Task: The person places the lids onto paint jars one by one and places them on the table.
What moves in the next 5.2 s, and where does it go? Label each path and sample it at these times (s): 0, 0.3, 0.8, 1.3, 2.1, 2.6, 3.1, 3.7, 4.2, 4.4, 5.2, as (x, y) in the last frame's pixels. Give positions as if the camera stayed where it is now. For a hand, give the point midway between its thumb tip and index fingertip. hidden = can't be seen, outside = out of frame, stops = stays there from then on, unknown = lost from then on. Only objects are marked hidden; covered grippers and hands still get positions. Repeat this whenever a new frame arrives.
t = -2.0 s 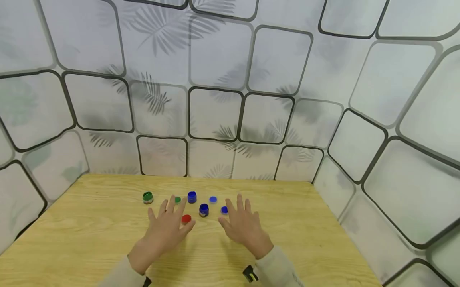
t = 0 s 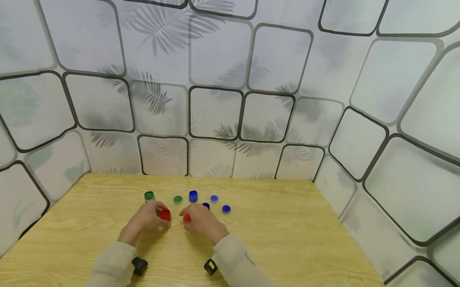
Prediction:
red paint jar: (165, 215) (165, 215) (169, 213) (179, 213) (191, 218) (193, 219) stops
red jar lid: (187, 218) (186, 221) (192, 225) (199, 220) (203, 211) (200, 210) (199, 214) (197, 217) stops
left hand: (169, 217) (168, 217) (173, 215) (183, 217) (195, 223) (196, 223) (197, 225) stops
right hand: (184, 220) (183, 225) (189, 226) (195, 221) (198, 215) (196, 213) (195, 217) (194, 218) (195, 218) (195, 218) (197, 212)

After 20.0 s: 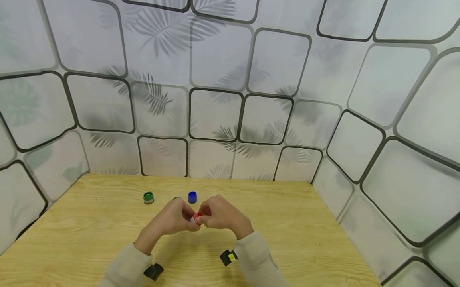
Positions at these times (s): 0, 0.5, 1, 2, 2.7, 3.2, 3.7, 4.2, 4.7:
red paint jar: (193, 220) (194, 220) (193, 222) (179, 224) (176, 227) stops
red jar lid: (198, 216) (197, 217) (196, 220) (181, 221) (176, 222) stops
left hand: (199, 227) (198, 227) (196, 227) (180, 227) (176, 228) (169, 222) (146, 209) (144, 202) (150, 200)
right hand: (199, 220) (200, 220) (201, 221) (204, 222) (201, 230) (198, 233) (191, 237) (189, 237) (187, 226)

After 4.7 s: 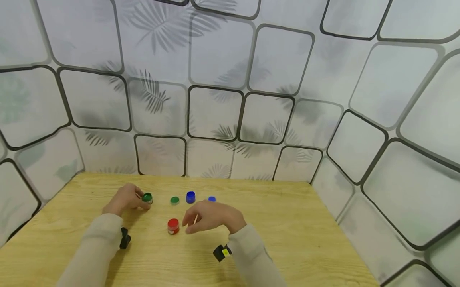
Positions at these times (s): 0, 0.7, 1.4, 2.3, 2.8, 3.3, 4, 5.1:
green paint jar: (147, 199) (151, 203) (153, 214) (158, 215) (163, 214) (172, 216) (179, 216) (183, 217)
green jar lid: (175, 200) (175, 200) (173, 200) (179, 202) (183, 203) (198, 213) (203, 217) (193, 214)
left hand: (147, 200) (154, 206) (157, 218) (162, 219) (165, 219) (174, 222) (181, 222) (186, 223)
right hand: (185, 229) (178, 208) (173, 202) (176, 210) (180, 206) (193, 216) (197, 219) (190, 217)

